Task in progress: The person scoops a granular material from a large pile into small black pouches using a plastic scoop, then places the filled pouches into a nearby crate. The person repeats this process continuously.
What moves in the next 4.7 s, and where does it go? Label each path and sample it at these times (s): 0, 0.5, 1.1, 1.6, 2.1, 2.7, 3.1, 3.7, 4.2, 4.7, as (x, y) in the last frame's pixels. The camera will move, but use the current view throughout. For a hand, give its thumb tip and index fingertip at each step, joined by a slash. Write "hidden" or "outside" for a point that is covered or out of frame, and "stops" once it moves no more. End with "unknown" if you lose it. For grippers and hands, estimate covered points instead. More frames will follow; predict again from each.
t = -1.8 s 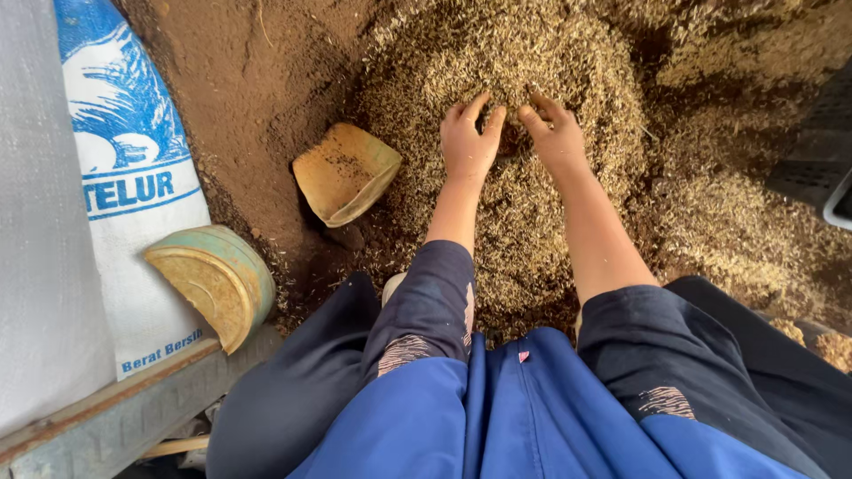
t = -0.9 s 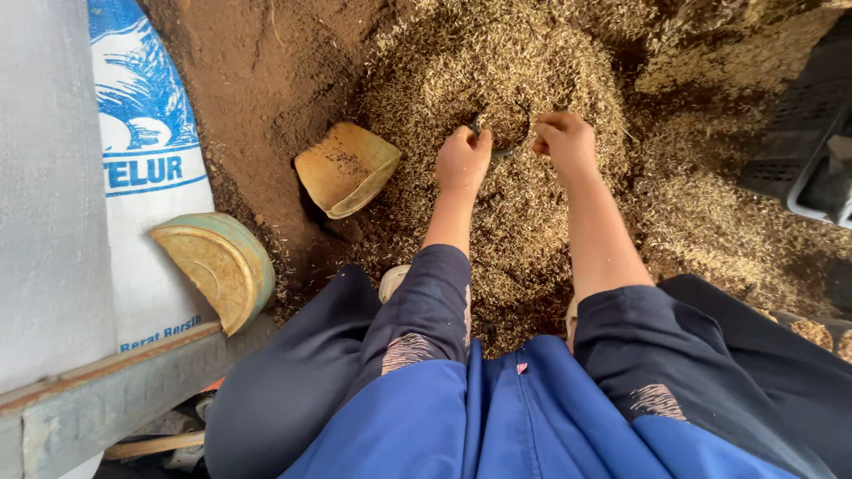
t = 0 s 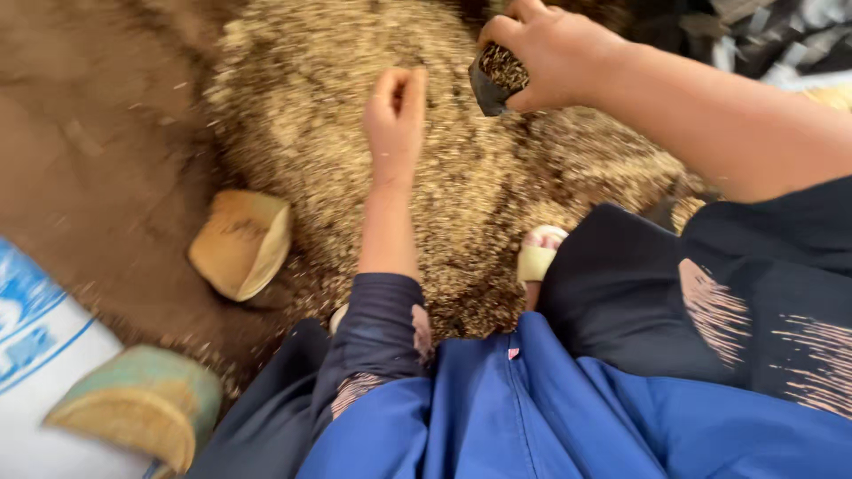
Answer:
small black plastic pouch: (498, 77) (818, 115) (762, 150) (743, 165) stops
left hand: (426, 71)/(427, 93) (567, 122)/(560, 125) (556, 144)/(550, 145) (522, 155)/(518, 159) (457, 167)/(457, 171) (427, 182)/(427, 185) (420, 184)/(420, 185) (414, 182)/(413, 180) (397, 183)/(397, 186) (392, 173)/(393, 177)
right hand: (518, 108)/(492, 36) (737, 163)/(771, 99) (708, 176)/(757, 154) (581, 190)/(611, 171) (554, 198)/(583, 187) (501, 171)/(516, 153) (552, 233)/(576, 222) (474, 144)/(482, 125) (498, 139)/(497, 116) (469, 97)/(463, 85)

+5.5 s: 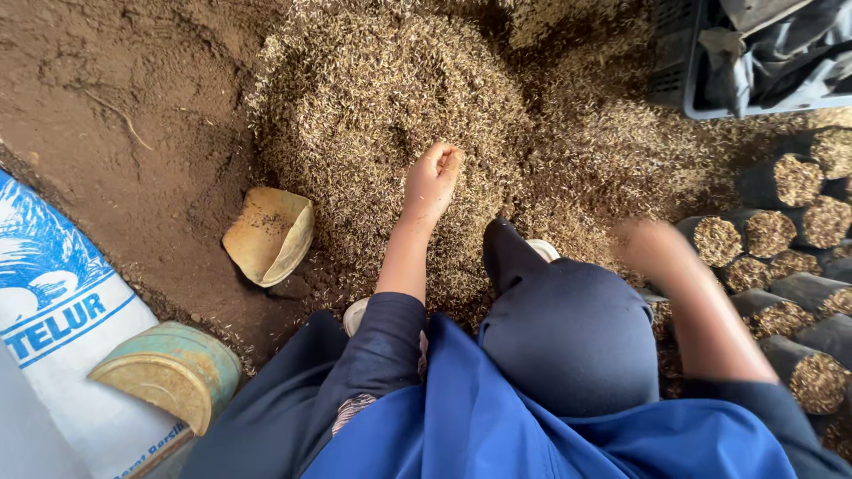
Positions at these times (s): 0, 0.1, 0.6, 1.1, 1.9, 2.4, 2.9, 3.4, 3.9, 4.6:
small black plastic pouch: hidden hidden outside (410, 104) (397, 160) (412, 147) (398, 152) (393, 165) (385, 151) (381, 146)
left hand: (460, 156)/(460, 159) (466, 151)/(467, 154) (482, 155)/(484, 155) (443, 161)/(408, 137) (386, 198)/(381, 178) (391, 169)/(386, 153) (371, 150)/(381, 150) (373, 160)/(373, 154) (391, 161)/(370, 138) (350, 141)/(347, 133)
right hand: (618, 233)/(632, 229) (661, 156)/(675, 148) outside (459, 152)/(458, 82) (396, 131)/(422, 132) (403, 110)/(399, 126) (394, 178)/(395, 171) (385, 183)/(386, 170) (373, 115)/(378, 150) (417, 165)/(422, 132)

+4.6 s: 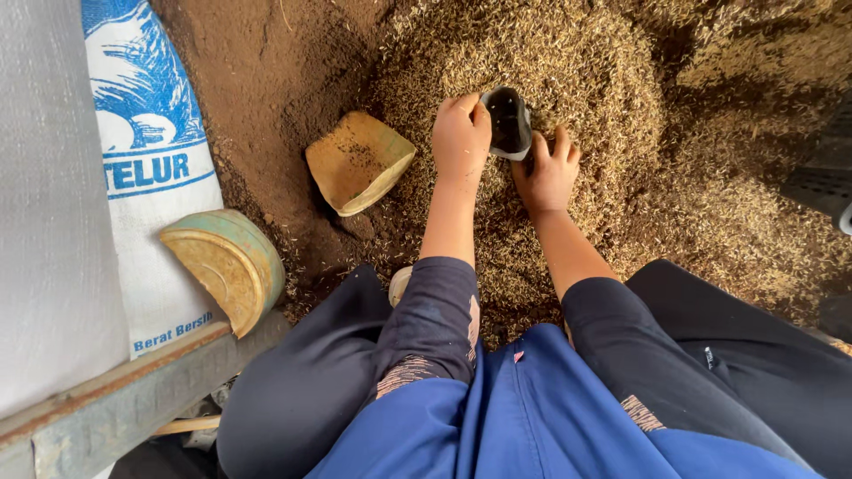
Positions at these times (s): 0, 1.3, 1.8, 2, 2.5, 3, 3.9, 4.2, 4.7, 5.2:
small black plastic pouch: (506, 122) (530, 141) (535, 140) (539, 144) (529, 142) (517, 129) (514, 130) (519, 142) (530, 129) (527, 130)
left hand: (480, 103)/(478, 93) (509, 114)/(502, 98) (529, 112)/(515, 112) (532, 116)/(516, 118) (536, 137)/(505, 148) (521, 148)/(515, 164) (512, 141)/(509, 161) (509, 140)/(504, 159) (511, 123)/(513, 138) (508, 124)/(508, 144)
right hand: (515, 157)/(537, 127) (547, 131)/(550, 107) (608, 76)/(614, 65) (597, 83)/(639, 65) (594, 77)/(627, 78) (547, 100)/(581, 91) (558, 132)/(565, 107) (566, 125)/(569, 116) (550, 103)/(549, 86) (601, 86)/(599, 84)

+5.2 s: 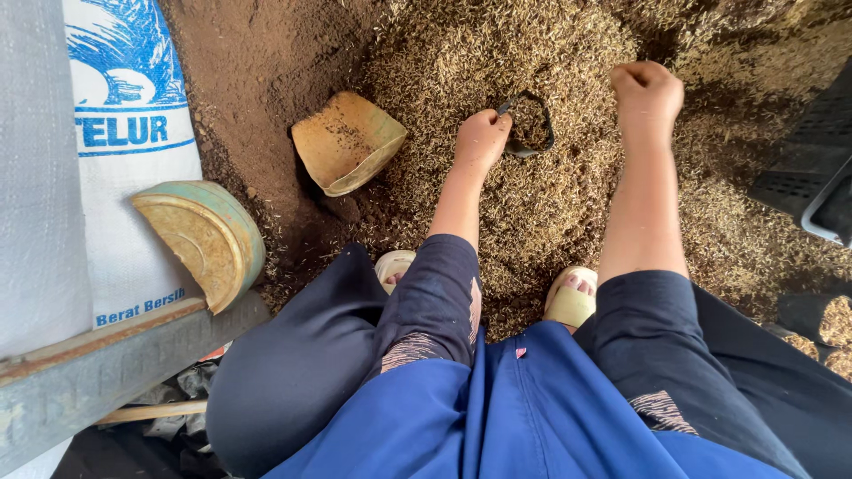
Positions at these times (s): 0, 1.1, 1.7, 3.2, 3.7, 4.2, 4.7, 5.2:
left hand: (508, 117)/(507, 137) (525, 124)/(523, 131) (528, 122)/(523, 132) (525, 98)/(523, 103) (525, 99)/(521, 104) (515, 117)/(496, 126) (514, 137)/(498, 160) (517, 133)/(498, 148)
right hand: (604, 84)/(601, 82) (545, 163)/(529, 144) (542, 153)/(533, 136) (538, 152)/(531, 125) (532, 143)/(529, 135) (536, 159)/(559, 126) (568, 121)/(566, 110) (545, 94)/(548, 81)

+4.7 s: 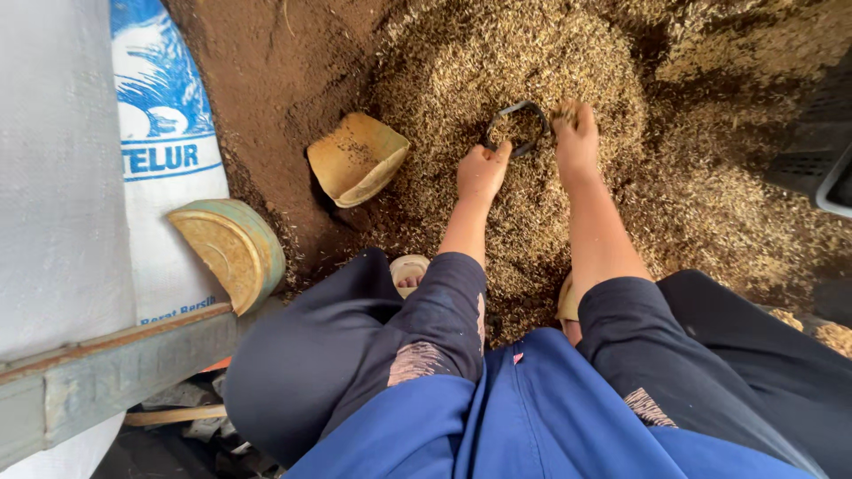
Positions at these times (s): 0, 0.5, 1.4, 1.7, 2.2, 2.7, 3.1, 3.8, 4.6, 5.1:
small black plastic pouch: (515, 129) (519, 130) (531, 129) (523, 132) (507, 135) (511, 146) (519, 132) stops
left hand: (510, 142)/(497, 165) (512, 138)/(496, 153) (528, 119)/(523, 111) (511, 127)/(492, 138) (491, 132)/(484, 135) (495, 133)/(491, 141) (505, 120)/(493, 118) (512, 123)/(498, 121) (513, 137)/(495, 163) (505, 141)/(494, 158)
right hand: (561, 123)/(558, 112) (533, 98)/(534, 86) (558, 81)/(578, 56) (571, 69)/(587, 47) (517, 137)/(522, 107) (512, 178)/(510, 137) (543, 119)/(547, 113) (525, 125)/(548, 110) (550, 126)/(562, 119) (552, 110)/(553, 97)

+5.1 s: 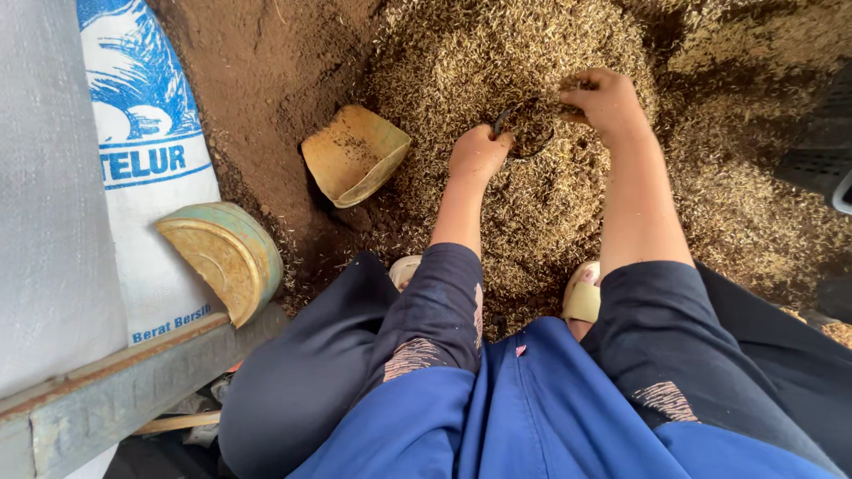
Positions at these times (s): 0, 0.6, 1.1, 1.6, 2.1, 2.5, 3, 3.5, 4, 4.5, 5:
small black plastic pouch: (524, 128) (519, 128) (511, 133) (519, 132) (514, 114) (520, 122) (510, 133) (505, 133) (538, 120) outside (811, 284)
left hand: (508, 135)/(495, 153) (496, 133)/(491, 144) (500, 123)/(492, 127) (507, 112)/(505, 108) (474, 112)/(467, 111) (501, 134)/(493, 155) (501, 140)/(497, 154) (498, 137)/(495, 146) (533, 118)/(527, 133) (703, 157)/(693, 153) (677, 182)/(670, 181)
right hand: (557, 102)/(558, 88) (518, 166)/(513, 121) (523, 163)/(519, 119) (504, 172)/(518, 121) (523, 171)/(533, 150) (552, 130)/(550, 123) (518, 168)/(513, 121) (531, 157)/(512, 116) (540, 148)/(544, 91) (832, 227)/outside (782, 288)/(845, 278)

